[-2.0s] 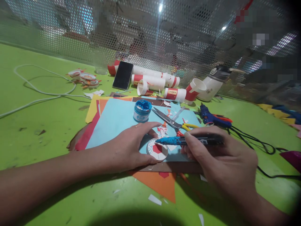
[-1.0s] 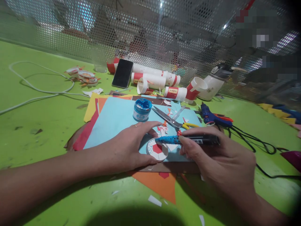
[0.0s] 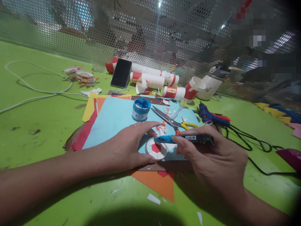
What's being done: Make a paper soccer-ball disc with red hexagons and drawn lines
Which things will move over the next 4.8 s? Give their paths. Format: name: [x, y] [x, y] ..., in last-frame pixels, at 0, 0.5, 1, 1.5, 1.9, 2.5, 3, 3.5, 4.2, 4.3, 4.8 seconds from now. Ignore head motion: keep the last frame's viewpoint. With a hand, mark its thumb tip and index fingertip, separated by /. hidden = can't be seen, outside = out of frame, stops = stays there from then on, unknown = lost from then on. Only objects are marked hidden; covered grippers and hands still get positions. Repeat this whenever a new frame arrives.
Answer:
black marker with blue paint-covered tip: [183, 139] [199, 140] [187, 139] [184, 140] [184, 141] [182, 140] [191, 138] [186, 139] [183, 140] [183, 141] [190, 140]
left hand: [156, 157]/[159, 125] [156, 158]/[159, 125] [156, 158]/[160, 124] [158, 157]/[163, 127] [159, 157]/[165, 129] [157, 158]/[163, 127] [156, 158]/[160, 125] stops
right hand: [174, 137]/[181, 138] [193, 135]/[199, 137] [183, 137]/[183, 136] [181, 138]/[181, 137] [180, 138]/[180, 137] [178, 137]/[179, 138] [188, 134]/[189, 137] [182, 136]/[183, 137] [178, 138]/[181, 138] [177, 141]/[180, 139] [187, 137]/[187, 139]

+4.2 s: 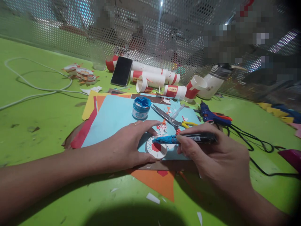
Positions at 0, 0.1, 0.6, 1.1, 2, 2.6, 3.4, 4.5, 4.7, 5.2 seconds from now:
black marker with blue paint-covered tip: [184, 139] [184, 140] [191, 139] [190, 139] [186, 135] [190, 135] [192, 138] [185, 138] stops
left hand: [156, 157]/[161, 124] [156, 157]/[161, 125] [156, 157]/[161, 125] [158, 157]/[162, 125] [156, 157]/[161, 126] [157, 157]/[162, 126] [160, 157]/[163, 127] stops
right hand: [179, 137]/[181, 137] [178, 140]/[181, 138] [188, 136]/[188, 138] [186, 135]/[186, 137] [182, 131]/[185, 138] [189, 126]/[193, 137] [189, 134]/[188, 136] [181, 134]/[182, 136] [181, 131]/[183, 137] [186, 130]/[186, 136]

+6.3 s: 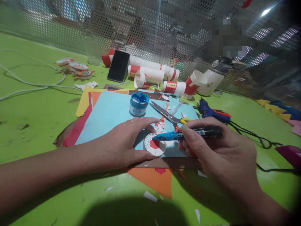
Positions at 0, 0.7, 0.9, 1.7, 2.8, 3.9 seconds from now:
black marker with blue paint-covered tip: [187, 134] [186, 139] [186, 140] [200, 136] [209, 126] [198, 120]
left hand: [158, 154]/[163, 126] [156, 153]/[161, 125] [156, 153]/[162, 125] [155, 154]/[160, 123] [152, 154]/[154, 114] [152, 157]/[154, 116]
right hand: [183, 129]/[182, 133] [180, 138]/[182, 137] [180, 141]/[180, 139] [194, 134]/[193, 134] [207, 125]/[206, 125] [205, 112]/[199, 118]

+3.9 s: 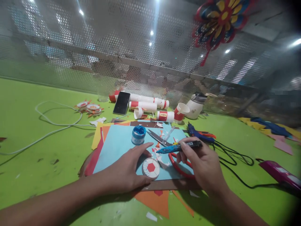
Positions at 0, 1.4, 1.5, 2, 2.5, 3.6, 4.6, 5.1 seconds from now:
black marker with blue paint-covered tip: [179, 148] [154, 116] [162, 116] [174, 140] [176, 153] [170, 157] stops
left hand: [152, 179]/[151, 144] [152, 181]/[156, 154] [153, 181]/[155, 151] [152, 178]/[154, 151] [153, 177]/[154, 149] stops
right hand: [182, 142]/[180, 146] [153, 112]/[155, 117] [165, 108]/[166, 115] [181, 127]/[185, 141] [176, 147]/[176, 153] [168, 156]/[167, 156] stops

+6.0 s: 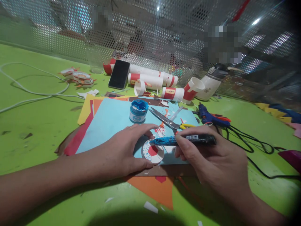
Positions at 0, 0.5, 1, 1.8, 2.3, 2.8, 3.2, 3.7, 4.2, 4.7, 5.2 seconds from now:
black marker with blue paint-covered tip: [182, 141] [181, 140] [180, 140] [191, 141] [183, 141] [182, 141] [181, 141] [184, 141] [185, 141] [183, 141] [182, 142]
right hand: [178, 138]/[179, 138] [177, 139]/[177, 138] [175, 139]/[177, 140] [184, 136]/[183, 139] [178, 139]/[178, 139] [177, 139]/[177, 138] [175, 139]/[176, 140] [180, 139]/[179, 138] [180, 137]/[179, 140] [176, 138]/[177, 138] [174, 141]/[176, 141]

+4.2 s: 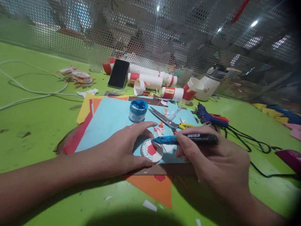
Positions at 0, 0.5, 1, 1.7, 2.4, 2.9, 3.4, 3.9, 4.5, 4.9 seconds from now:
black marker with blue paint-covered tip: [184, 139] [182, 140] [181, 141] [191, 140] [181, 144] [179, 143] [179, 143] [184, 140] [181, 141] [179, 143]
right hand: [179, 136]/[178, 139] [175, 137]/[176, 137] [173, 140]/[175, 140] [185, 136]/[186, 140] [176, 142]/[175, 140] [174, 140]/[174, 140] [173, 142]/[175, 142] [179, 137]/[179, 138] [175, 139]/[176, 139] [173, 143]/[175, 143]

